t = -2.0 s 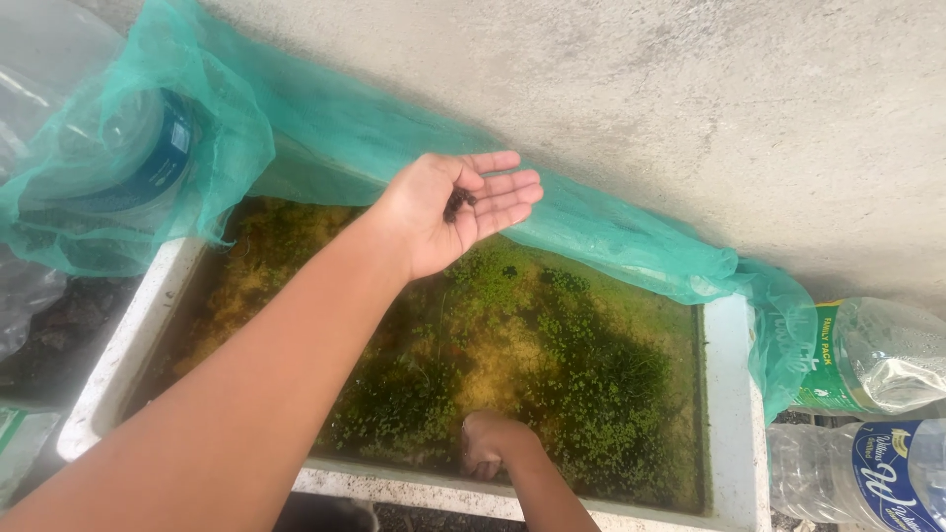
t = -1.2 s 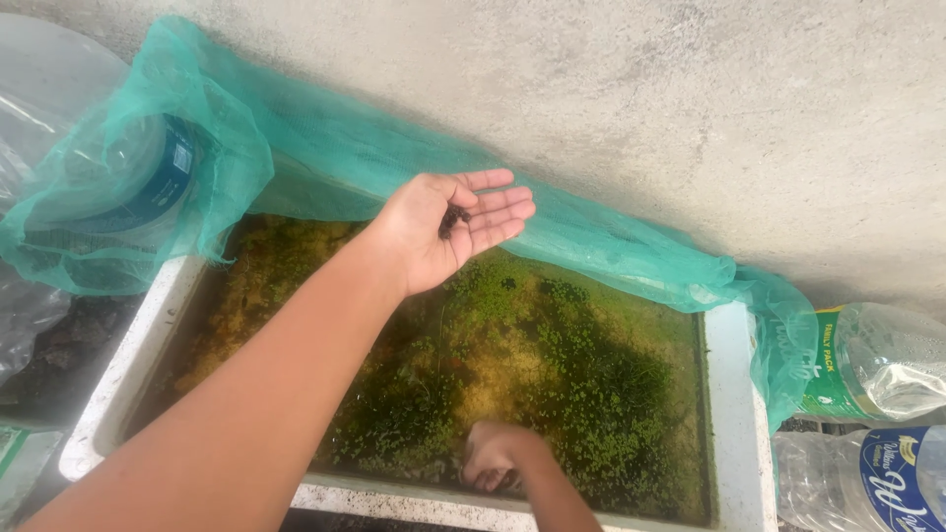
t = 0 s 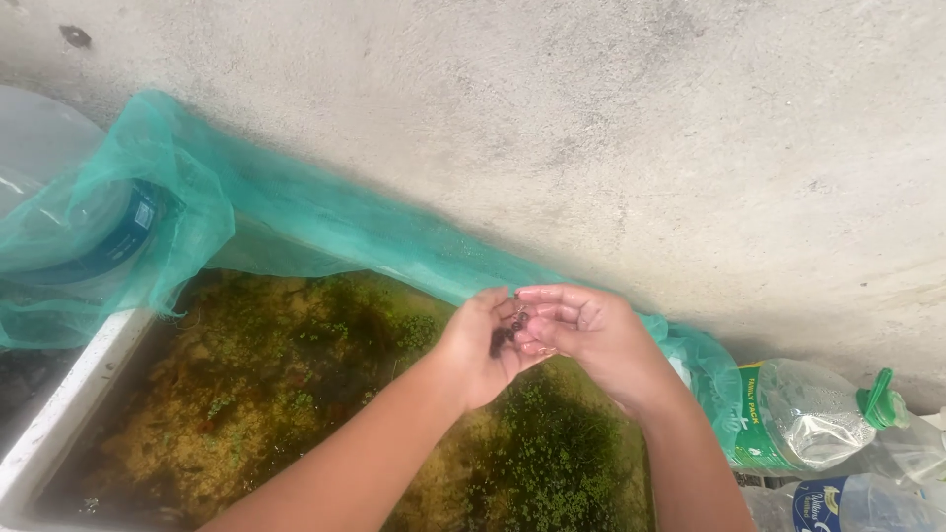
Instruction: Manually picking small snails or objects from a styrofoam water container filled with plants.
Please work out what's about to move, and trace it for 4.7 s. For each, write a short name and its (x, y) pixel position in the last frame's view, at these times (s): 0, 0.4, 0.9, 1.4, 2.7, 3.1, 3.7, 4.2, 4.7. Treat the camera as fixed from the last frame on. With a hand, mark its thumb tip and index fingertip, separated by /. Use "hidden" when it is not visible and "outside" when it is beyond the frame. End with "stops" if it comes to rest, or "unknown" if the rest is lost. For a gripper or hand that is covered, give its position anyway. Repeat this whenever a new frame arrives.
bunch of small dark snails: (501, 340) (509, 336) (513, 336) (472, 308) (444, 290) (455, 290) stops
single small dark snail: (522, 316) (528, 318) (531, 334) (487, 305) hidden hidden hidden hidden hidden
left hand: (499, 290)/(541, 307) (509, 285)/(548, 297) (523, 282)/(565, 301) (476, 259)/(523, 271) (461, 277)/(489, 250) (473, 278)/(498, 249) (475, 282)/(502, 252) stops
right hand: (536, 321)/(520, 300) (544, 329)/(526, 292) (563, 311)/(545, 283) (613, 299)/(595, 296) (511, 432)/(497, 423) (471, 460)/(463, 453) (512, 468)/(500, 457) (522, 483)/(514, 451) (516, 452)/(510, 435)

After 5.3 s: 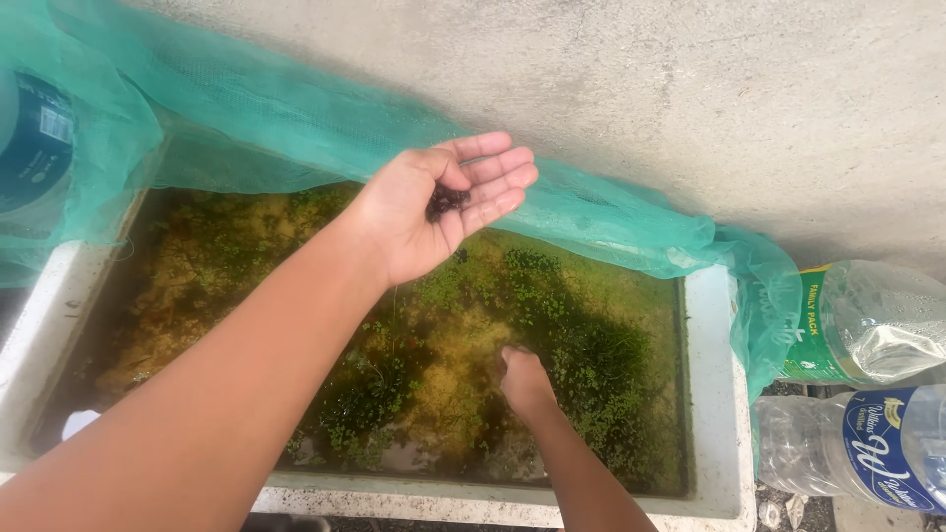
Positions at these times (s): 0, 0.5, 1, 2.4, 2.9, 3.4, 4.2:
bunch of small dark snails: (445, 201) (438, 197) (439, 193) (409, 176) (326, 144) (302, 134) (330, 149)
left hand: (466, 182)/(505, 141) (458, 177)/(497, 136) (457, 174)/(496, 131) (429, 153)/(469, 108) (340, 117)/(381, 66) (313, 105)/(354, 50) (348, 113)/(388, 68)
right hand: (518, 378)/(505, 350) (503, 383)/(495, 368) (506, 389)/(490, 368) (433, 367)/(415, 339) (428, 369)/(407, 344) (425, 372)/(400, 363) (453, 357)/(451, 357)

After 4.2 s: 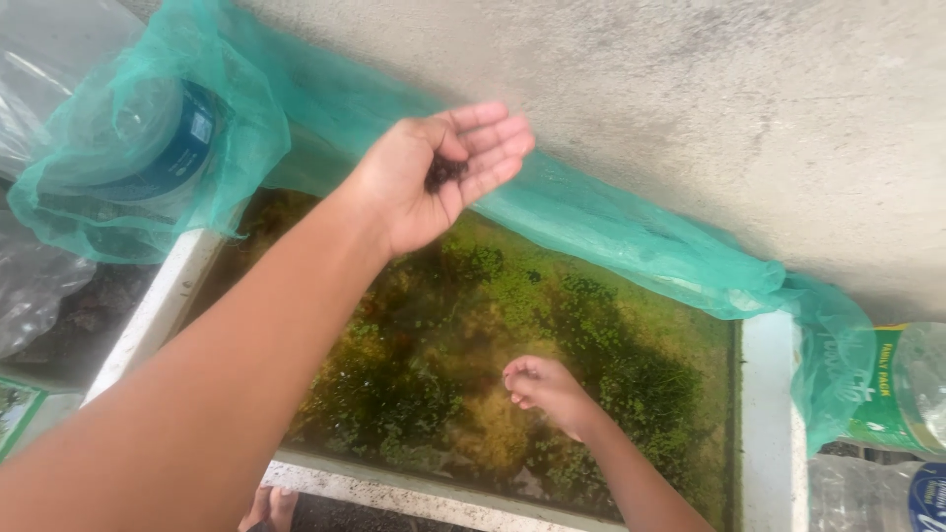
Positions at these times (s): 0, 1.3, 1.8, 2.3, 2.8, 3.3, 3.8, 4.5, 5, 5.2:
bunch of small dark snails: (443, 173) (539, 232) (412, 173) (342, 157) (355, 152) (358, 156) (348, 149) (368, 152) (354, 152) (353, 155)
left hand: (467, 144)/(506, 106) (559, 181)/(594, 166) (410, 113)/(480, 93) (336, 99)/(408, 72) (348, 99)/(419, 71) (357, 105)/(422, 79) (346, 97)/(414, 71) (366, 102)/(432, 76) (354, 103)/(422, 75) (352, 104)/(419, 78)
right hand: (508, 380)/(506, 380) (642, 297)/(623, 281) (412, 366)/(404, 356) (421, 413)/(388, 407) (539, 402)/(508, 390) (467, 371)/(445, 359) (420, 441)/(397, 429) (506, 404)/(492, 409) (436, 432)/(420, 431) (428, 438)/(419, 434)

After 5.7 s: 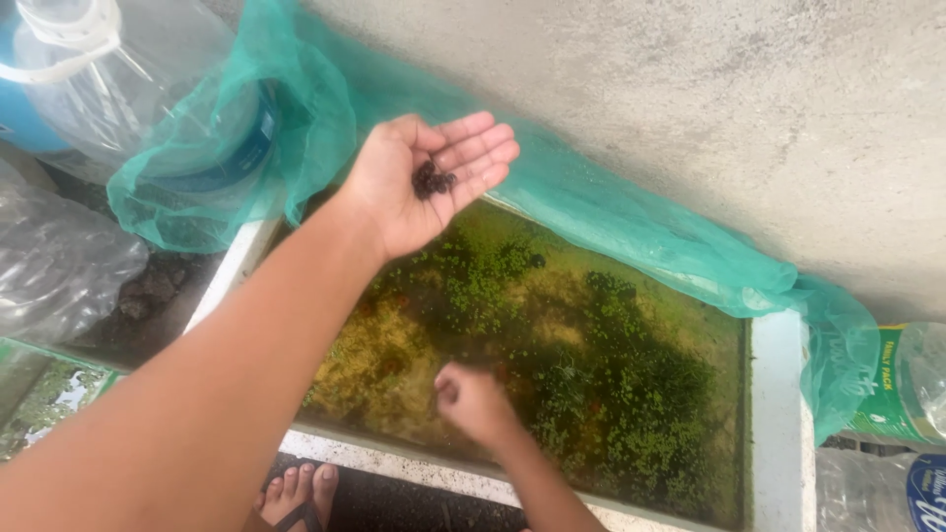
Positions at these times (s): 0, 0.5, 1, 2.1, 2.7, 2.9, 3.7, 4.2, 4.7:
bunch of small dark snails: (432, 180) (463, 219) (442, 205) (393, 188) (388, 187) (391, 189) (389, 193) (384, 187) (411, 221)
left hand: (436, 134)/(490, 117) (456, 157)/(510, 167) (443, 152)/(502, 160) (409, 170)/(449, 139) (402, 168)/(445, 135) (406, 170)/(447, 138) (403, 175)/(443, 142) (398, 168)/(437, 137) (415, 166)/(465, 173)
right hand: (448, 404)/(442, 394) (541, 202)/(552, 181) (545, 230)/(536, 209) (334, 401)/(320, 403) (304, 403)/(310, 400) (310, 396)/(316, 393) (326, 411)/(329, 412) (343, 391)/(340, 381) (488, 217)/(490, 195)

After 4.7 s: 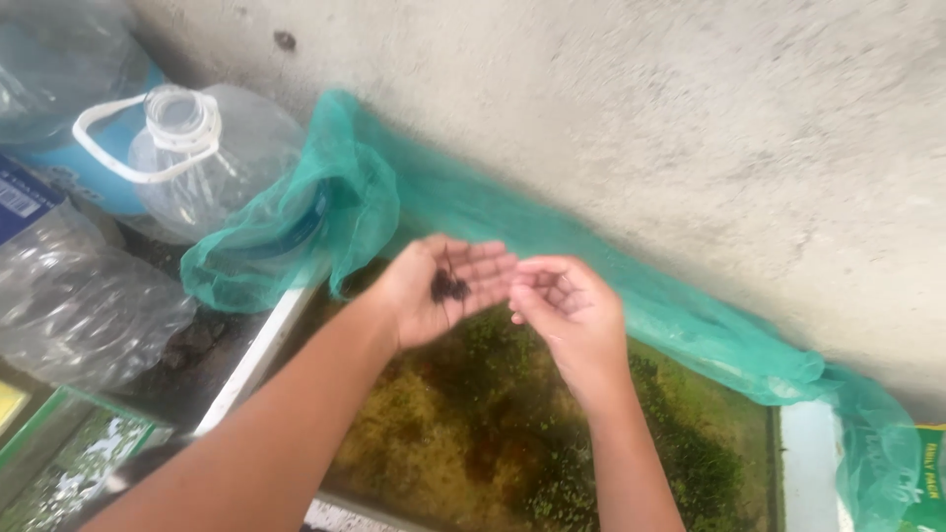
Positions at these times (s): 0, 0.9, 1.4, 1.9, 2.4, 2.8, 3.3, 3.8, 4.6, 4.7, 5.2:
bunch of small dark snails: (448, 287) (485, 295) (481, 276) (472, 269) (470, 270) (468, 279) (526, 323) (535, 324) (504, 308) (490, 308) (414, 257)
left hand: (455, 239)/(499, 246) (491, 240)/(547, 251) (486, 224)/(536, 234) (477, 216)/(531, 224) (474, 217)/(527, 225) (479, 239)/(513, 234) (543, 293)/(581, 285) (538, 273)/(595, 290) (533, 283)/(557, 267) (518, 291)/(545, 268) (428, 213)/(476, 217)
right hand: (519, 288)/(522, 268) (565, 335)/(568, 323) (368, 473)/(354, 463) (329, 438)/(327, 437) (337, 437)/(339, 434) (493, 356)/(494, 346) (581, 332)/(583, 314) (582, 323)/(578, 305) (571, 351)/(576, 329) (532, 363)/(530, 339) (380, 395)/(366, 384)

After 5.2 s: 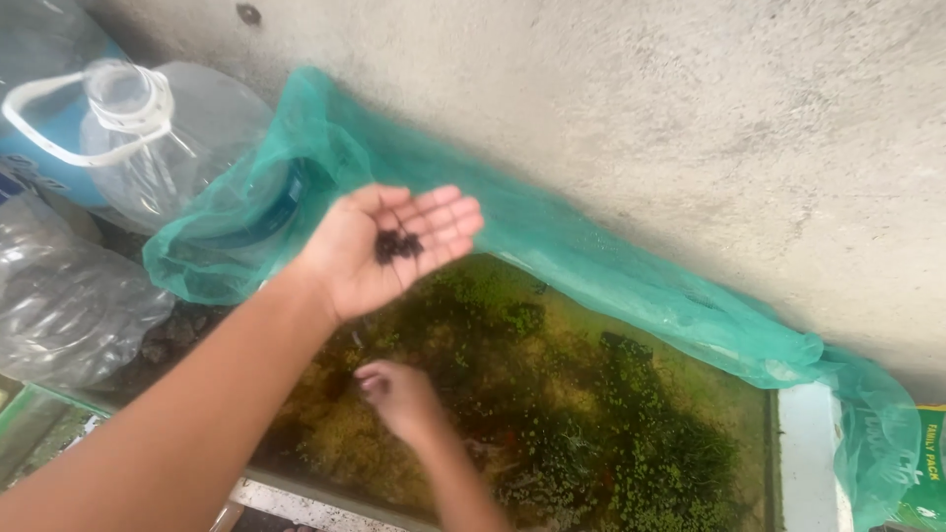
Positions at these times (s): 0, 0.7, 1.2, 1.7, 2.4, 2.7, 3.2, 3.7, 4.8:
bunch of small dark snails: (396, 245) (421, 239) (422, 239) (428, 239) (432, 241) stops
left hand: (408, 198)/(462, 200) (423, 183)/(478, 185) (424, 181)/(479, 182) (431, 184)/(485, 186) (435, 186)/(489, 189) (436, 189)/(489, 191) (437, 191)/(489, 193) (438, 190)/(490, 194) (438, 186)/(492, 185)
right hand: (377, 389)/(363, 378) (305, 428)/(286, 407) (288, 428)/(292, 429) (337, 451)/(339, 456) (376, 446)/(373, 449) (387, 439)/(379, 437) (384, 435)/(373, 429) (392, 436)/(385, 431) (555, 347)/(566, 318)

